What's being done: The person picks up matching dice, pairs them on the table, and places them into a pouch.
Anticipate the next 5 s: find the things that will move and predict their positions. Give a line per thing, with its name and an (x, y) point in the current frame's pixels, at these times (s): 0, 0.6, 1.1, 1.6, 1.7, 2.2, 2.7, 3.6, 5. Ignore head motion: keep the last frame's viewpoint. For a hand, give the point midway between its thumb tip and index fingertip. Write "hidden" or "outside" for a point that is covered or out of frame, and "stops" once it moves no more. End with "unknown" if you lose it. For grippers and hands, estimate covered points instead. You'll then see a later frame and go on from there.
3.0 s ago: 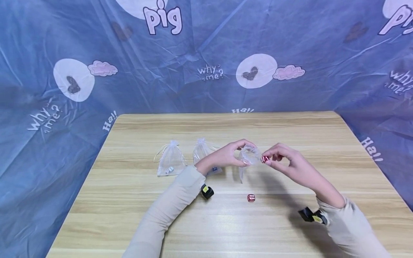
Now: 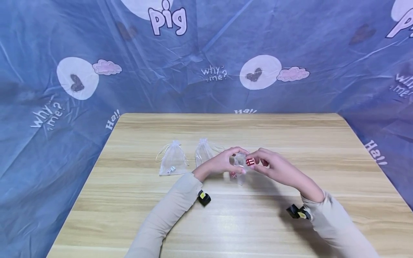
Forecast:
sheer white drawstring pouch: (237, 168) (250, 175) (250, 178) (250, 178) (249, 178) (246, 176) (248, 169) (245, 167) (244, 167)
left hand: (252, 164) (252, 166) (254, 172) (255, 176) (255, 176) (253, 174) (251, 173) (244, 165) (244, 158)
right hand: (254, 165) (260, 158) (273, 169) (268, 176) (268, 177) (267, 174) (264, 166) (267, 165) (266, 162)

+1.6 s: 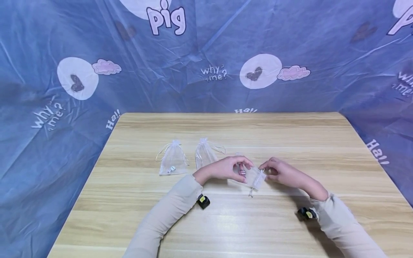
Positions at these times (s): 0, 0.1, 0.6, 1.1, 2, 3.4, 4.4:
sheer white drawstring pouch: (250, 178) (249, 178) (246, 176) (248, 169) stops
left hand: (255, 176) (254, 176) (253, 174) (251, 173) (244, 165) (244, 157) (234, 155)
right hand: (268, 175) (268, 177) (267, 173) (264, 166) (267, 165) (266, 162) (278, 160)

